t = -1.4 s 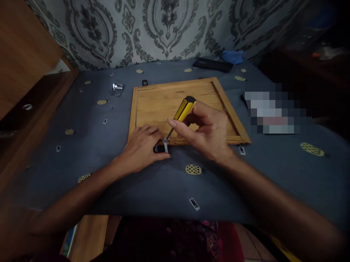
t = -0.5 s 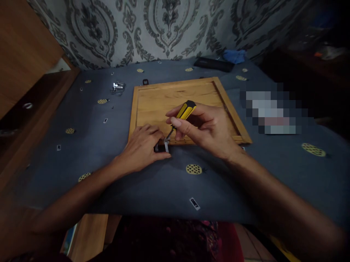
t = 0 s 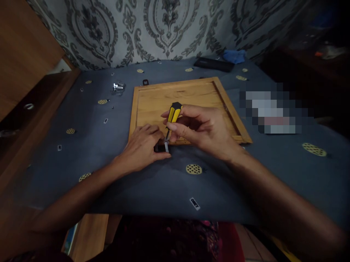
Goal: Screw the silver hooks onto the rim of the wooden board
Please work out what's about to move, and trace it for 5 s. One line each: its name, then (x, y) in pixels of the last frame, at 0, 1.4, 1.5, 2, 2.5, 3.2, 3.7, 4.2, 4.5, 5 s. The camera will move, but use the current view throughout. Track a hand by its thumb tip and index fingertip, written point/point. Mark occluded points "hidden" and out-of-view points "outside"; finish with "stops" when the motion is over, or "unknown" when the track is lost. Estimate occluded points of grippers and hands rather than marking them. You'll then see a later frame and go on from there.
yellow and black screwdriver: (172, 119) (177, 118) (177, 118) (177, 119) (185, 113) (177, 118) (177, 118) (175, 117) (184, 112) (182, 113)
right hand: (165, 128)/(166, 126) (162, 129)/(179, 126) (164, 130)/(173, 124) (161, 129)/(180, 127) (168, 120)/(179, 122) (164, 129)/(174, 128) (163, 129)/(179, 128) (165, 126)/(172, 126) (168, 121)/(182, 122) (166, 121)/(181, 123)

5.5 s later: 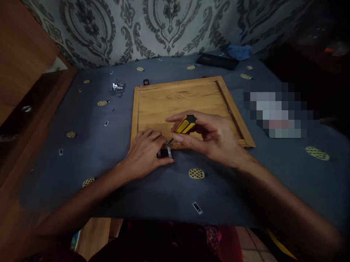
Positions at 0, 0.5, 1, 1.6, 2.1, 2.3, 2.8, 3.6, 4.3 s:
right hand: (169, 138)/(172, 134) (165, 137)/(179, 139) (166, 132)/(175, 133) (173, 131)/(175, 130) (165, 133)/(183, 135) (168, 130)/(176, 128) (173, 130)/(171, 123) (171, 131)/(175, 125) (179, 123)/(179, 121)

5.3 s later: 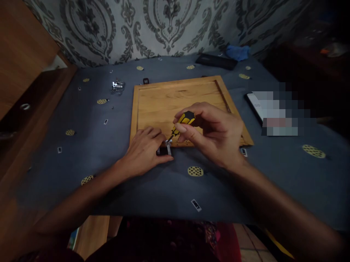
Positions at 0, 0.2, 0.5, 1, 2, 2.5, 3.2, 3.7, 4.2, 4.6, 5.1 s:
left hand: (172, 157)/(165, 143) (173, 158)/(165, 144) (172, 158)/(166, 143) (172, 157)/(167, 142) (172, 158)/(164, 144) (172, 158)/(165, 143) (172, 158)/(164, 144) (173, 158)/(164, 143) (140, 118)/(143, 120) (110, 101)/(106, 97) (108, 102)/(105, 98)
right hand: (174, 127)/(176, 122) (175, 128)/(172, 121) (171, 130)/(180, 126) (171, 124)/(186, 130) (179, 123)/(187, 124) (176, 124)/(183, 124) (178, 122)/(185, 124) (177, 122)/(181, 124) (179, 120)/(182, 124) (179, 122)/(180, 126) (179, 123)/(181, 126)

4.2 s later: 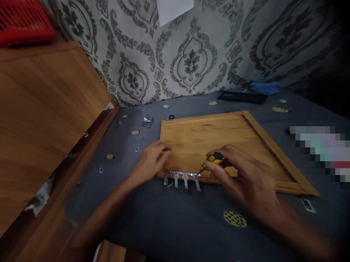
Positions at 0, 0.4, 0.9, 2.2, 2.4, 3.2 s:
yellow and black screwdriver: (211, 162) (211, 163) (211, 164) (215, 162) (214, 160) (218, 159)
left hand: (168, 150)/(170, 152) (141, 133)/(138, 129) (140, 133)/(137, 129) (138, 136)/(137, 136) (144, 138)/(144, 137) (195, 177)/(201, 182)
right hand: (206, 159)/(210, 164) (206, 161)/(208, 165) (206, 162)/(209, 165) (207, 159)/(215, 166) stops

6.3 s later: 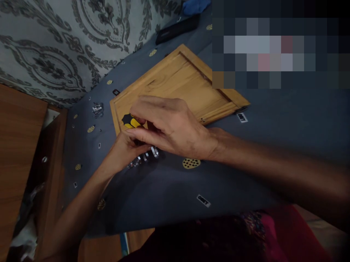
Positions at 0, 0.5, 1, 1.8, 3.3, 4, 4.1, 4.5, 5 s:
yellow and black screwdriver: (131, 124) (131, 124) (132, 124) (136, 126) (142, 125) (137, 127) (133, 125) (128, 135) (123, 138)
right hand: (123, 131)/(136, 132) (123, 128)/(136, 131) (123, 130)/(138, 132) (125, 133)/(137, 133) (126, 130)/(142, 134) (122, 132)/(128, 132) (117, 129)/(116, 125) (71, 116)/(119, 132) (56, 116)/(119, 136)

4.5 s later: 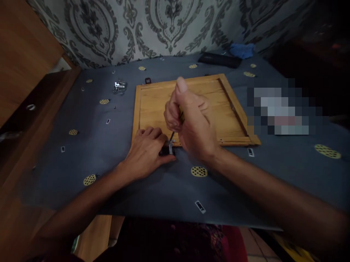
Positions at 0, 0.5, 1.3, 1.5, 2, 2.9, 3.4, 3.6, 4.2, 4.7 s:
yellow and black screwdriver: (178, 122) (175, 123) (204, 119) (202, 128) (217, 133) stops
right hand: (169, 78)/(181, 117) (171, 71)/(183, 119) (205, 70)/(207, 120) (199, 90)/(198, 123) (190, 137)/(187, 140) (176, 156)/(175, 155) (176, 154)/(179, 159) (176, 152)/(179, 158) (176, 154)/(178, 159) (179, 155)/(177, 157)

